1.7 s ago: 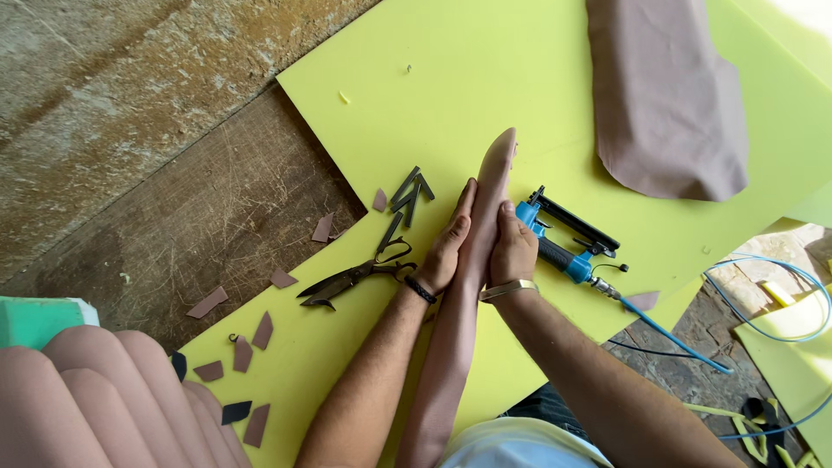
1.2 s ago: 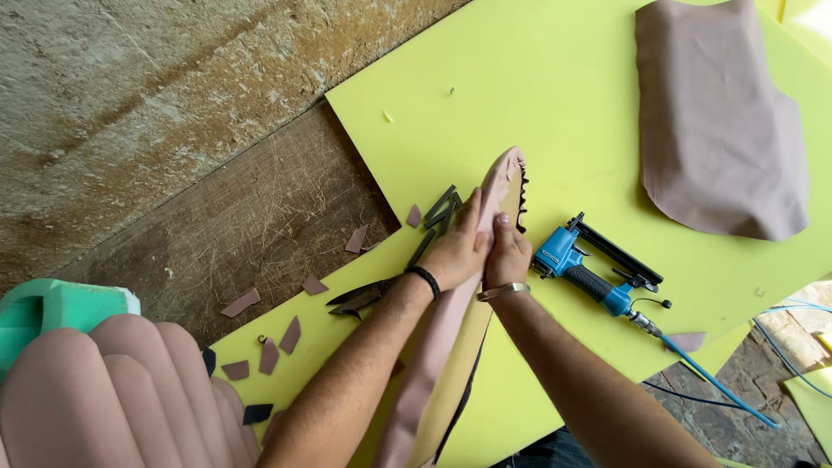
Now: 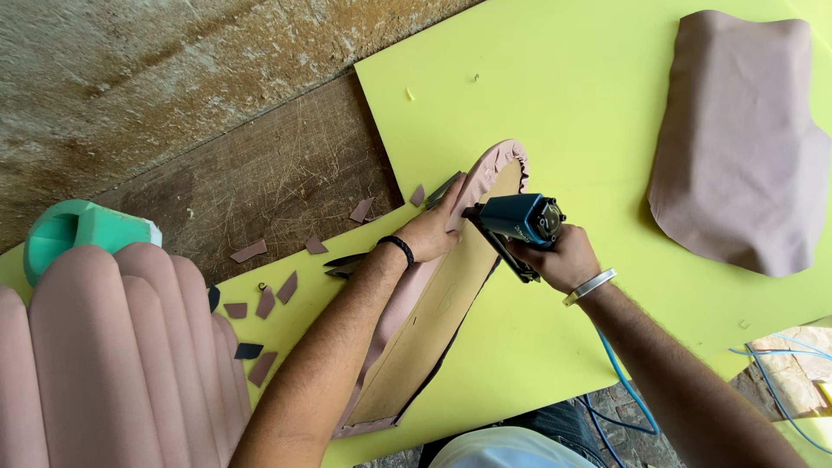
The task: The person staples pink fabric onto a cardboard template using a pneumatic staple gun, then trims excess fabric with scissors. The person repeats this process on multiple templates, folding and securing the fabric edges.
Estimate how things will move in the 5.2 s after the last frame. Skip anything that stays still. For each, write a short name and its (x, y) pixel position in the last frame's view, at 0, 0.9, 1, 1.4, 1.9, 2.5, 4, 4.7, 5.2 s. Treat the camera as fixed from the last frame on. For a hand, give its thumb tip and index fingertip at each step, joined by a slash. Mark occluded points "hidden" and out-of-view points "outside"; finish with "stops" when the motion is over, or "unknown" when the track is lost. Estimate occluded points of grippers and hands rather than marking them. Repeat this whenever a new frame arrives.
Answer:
blue pneumatic staple gun: (516, 226) (555, 316) (555, 316) (555, 316) (538, 272) (498, 289) (536, 353) (486, 312) (458, 354)
pink fabric-covered board panel: (429, 296) (473, 322) (470, 323) (465, 319) (443, 303) (441, 299) (465, 309) (442, 286) (443, 288)
left hand: (457, 237)/(459, 172) (467, 285)/(483, 246) (474, 289)/(485, 245) (495, 293)/(488, 234) (447, 282)/(447, 219) (436, 294)/(441, 222) (452, 347)/(445, 282) (411, 322)/(411, 262) (413, 339)/(414, 264)
right hand: (512, 251)/(522, 249) (525, 274)/(508, 268) (523, 274)/(507, 269) (507, 264)/(492, 267) (536, 301)/(559, 271) (496, 317)/(504, 307) (473, 313)/(464, 317) (480, 331)/(491, 307) (457, 364)/(471, 363)

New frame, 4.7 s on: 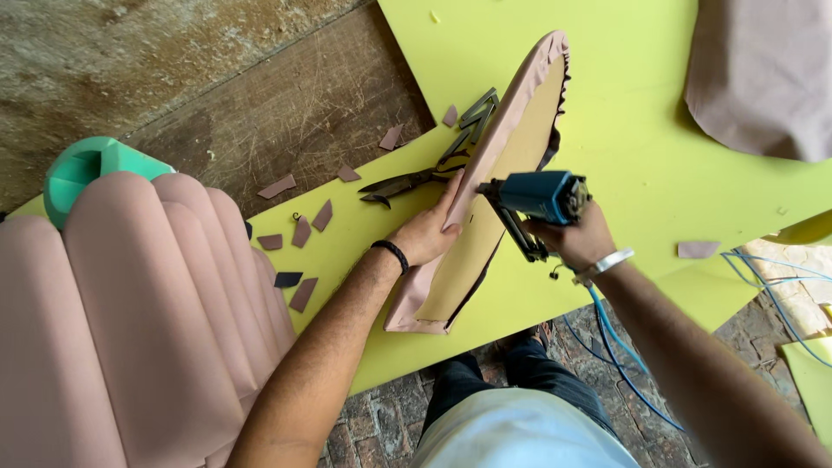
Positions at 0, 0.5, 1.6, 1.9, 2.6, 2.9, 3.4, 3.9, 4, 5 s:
blue pneumatic staple gun: (536, 203) (510, 244) (561, 271) (560, 250) (482, 264) (469, 289) (459, 316) (470, 309) (466, 303) (611, 219)
pink fabric-covered board panel: (484, 192) (485, 192) (497, 200) (485, 190) (485, 185) (486, 188) (477, 202) (471, 200) (470, 199) (527, 184)
left hand: (453, 231)/(451, 170) (457, 246)/(456, 170) (463, 282)/(456, 227) (434, 272)/(430, 212) (425, 267)/(421, 208) (430, 282)/(420, 208) (399, 238)/(419, 218) (389, 240)/(415, 219) (390, 240)/(416, 219) (477, 312)/(459, 266)
right hand: (527, 229)/(534, 208) (505, 262)/(517, 263) (482, 255)/(472, 261) (531, 266)/(566, 233) (479, 276)/(488, 260) (470, 297)/(476, 279) (459, 328)/(466, 308) (466, 325)/(472, 304) (463, 322)/(468, 301) (529, 209)/(504, 184)

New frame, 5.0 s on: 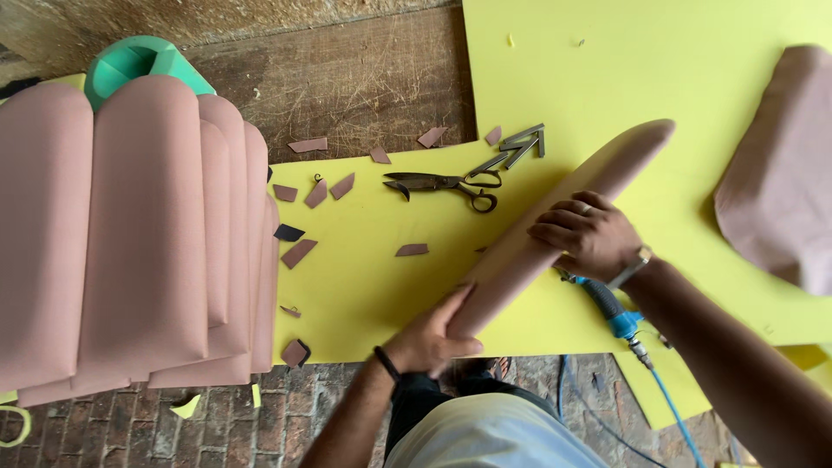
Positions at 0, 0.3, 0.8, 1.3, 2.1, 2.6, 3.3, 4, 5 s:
pink fabric-covered board panel: (553, 234) (472, 122) (500, 233) (523, 258) (509, 259) (502, 259) (507, 267) (516, 271) (524, 264)
left hand: (466, 336)/(461, 286) (334, 244)/(318, 227) (446, 264)/(456, 225) (499, 264)/(492, 247) (483, 213)/(506, 225) (497, 236)/(498, 223) (500, 258)/(497, 232) (528, 269)/(514, 220) (583, 208)/(598, 157)
right hand: (546, 257)/(531, 226) (533, 129)/(561, 89) (550, 230)/(529, 239) (565, 253)/(553, 253) (517, 231)/(510, 256) (509, 237)/(499, 252) (577, 305)/(593, 294) (576, 310)/(611, 283) (592, 205)/(572, 222)

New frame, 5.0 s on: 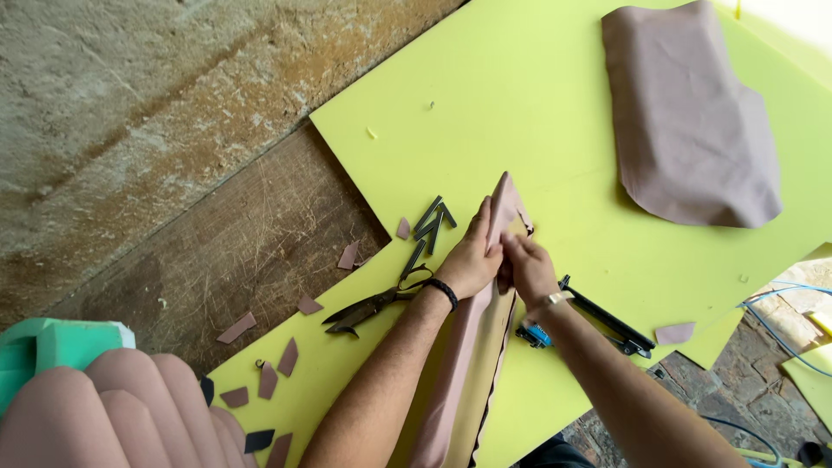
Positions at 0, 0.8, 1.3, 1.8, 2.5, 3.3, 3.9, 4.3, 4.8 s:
blue pneumatic staple gun: (578, 325) (542, 212) (536, 240) (519, 308) (523, 295) (566, 336) (561, 352) (589, 352) (610, 383)
pink fabric-covered board panel: (478, 328) (473, 346) (466, 348) (464, 357) (463, 360) (447, 384) stops
left hand: (498, 246)/(484, 193) (480, 251)/(466, 197) (479, 259)/(465, 198) (461, 289)/(445, 245) (480, 334)/(447, 250) (494, 336)/(478, 302) (512, 359)/(504, 315) (522, 383)/(504, 349) (427, 258)/(415, 259)
right hand: (506, 234)/(500, 257) (540, 233)/(549, 231) (535, 264)/(540, 250) (521, 333)/(531, 321) (526, 321)/(533, 303) (554, 341)/(542, 327) (555, 348)/(534, 334) (592, 350)/(565, 335) (635, 389)/(604, 374)

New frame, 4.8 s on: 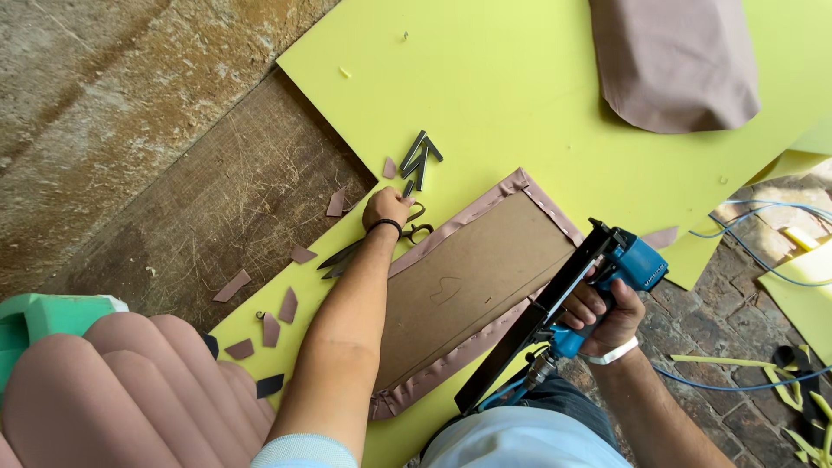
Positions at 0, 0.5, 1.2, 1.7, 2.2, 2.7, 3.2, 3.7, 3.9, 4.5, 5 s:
blue pneumatic staple gun: (598, 283) (592, 282) (598, 296) (591, 289) (619, 267) (548, 243) (554, 252) (569, 250) (549, 251) (470, 242) (494, 192)
pink fabric-covered board panel: (458, 292) (458, 292) (458, 292) (458, 292) (458, 292) (458, 292) (435, 285) (450, 246) (443, 250) (416, 252) (415, 256)
metal staple strip: (408, 190) (420, 205) (413, 172) (546, 269) hidden hidden hidden hidden hidden hidden hidden
left hand: (413, 195)/(401, 199) (410, 216)/(404, 217) (418, 189)/(411, 186) (549, 258)/(537, 253) (529, 321)/(528, 324) (481, 267)/(520, 286) (429, 270)/(404, 237) (438, 281)/(414, 254) (439, 273)/(416, 238) (427, 211)/(418, 158) (428, 216)/(427, 156)
right hand: (622, 285)/(592, 276) (610, 278)/(581, 270) (622, 299)/(589, 290) (615, 292)/(580, 284) (638, 268)/(603, 259) (554, 244)/(522, 240) (538, 271)/(536, 250) (559, 277)/(562, 253) (546, 278)/(547, 260) (472, 266)/(480, 254) (490, 216)/(499, 199)

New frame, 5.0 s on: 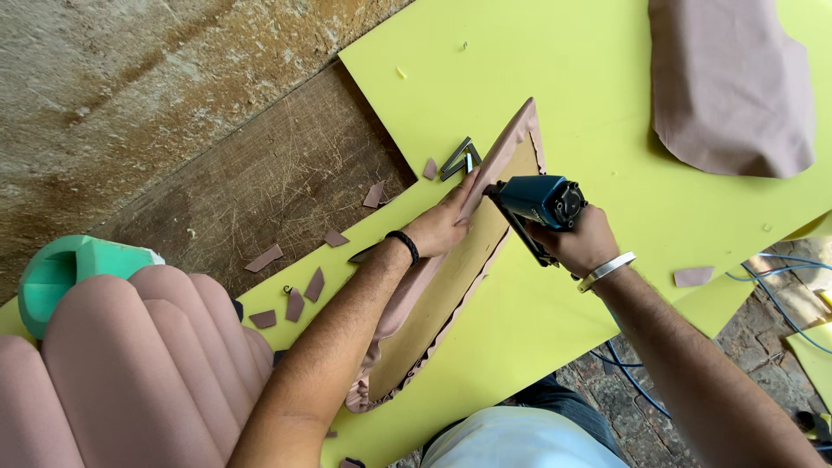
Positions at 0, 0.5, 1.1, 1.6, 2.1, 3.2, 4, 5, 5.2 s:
blue pneumatic staple gun: (536, 209) (516, 245) (579, 248) (573, 268) (573, 268) (517, 226) (544, 250) (531, 260) (531, 260)
pink fabric-covered board panel: (449, 260) (451, 263) (484, 210) (513, 216) (487, 204) (477, 208) (473, 198) (457, 186) (458, 185)
left hand: (466, 223)/(475, 166) (464, 276)/(460, 181) (479, 222)/(464, 156) (480, 244)/(489, 214) (481, 255)/(463, 203) (454, 255)/(443, 193) (426, 304)/(407, 265) (418, 289)/(402, 264) (417, 289)/(397, 264)
right hand: (529, 232)/(540, 217) (511, 270)/(517, 262) (549, 270)/(574, 230) (523, 230)/(501, 249) (494, 231)/(477, 243) (521, 249)/(520, 236) (500, 273)/(499, 253) (419, 288)/(422, 295) (415, 286)/(423, 293)

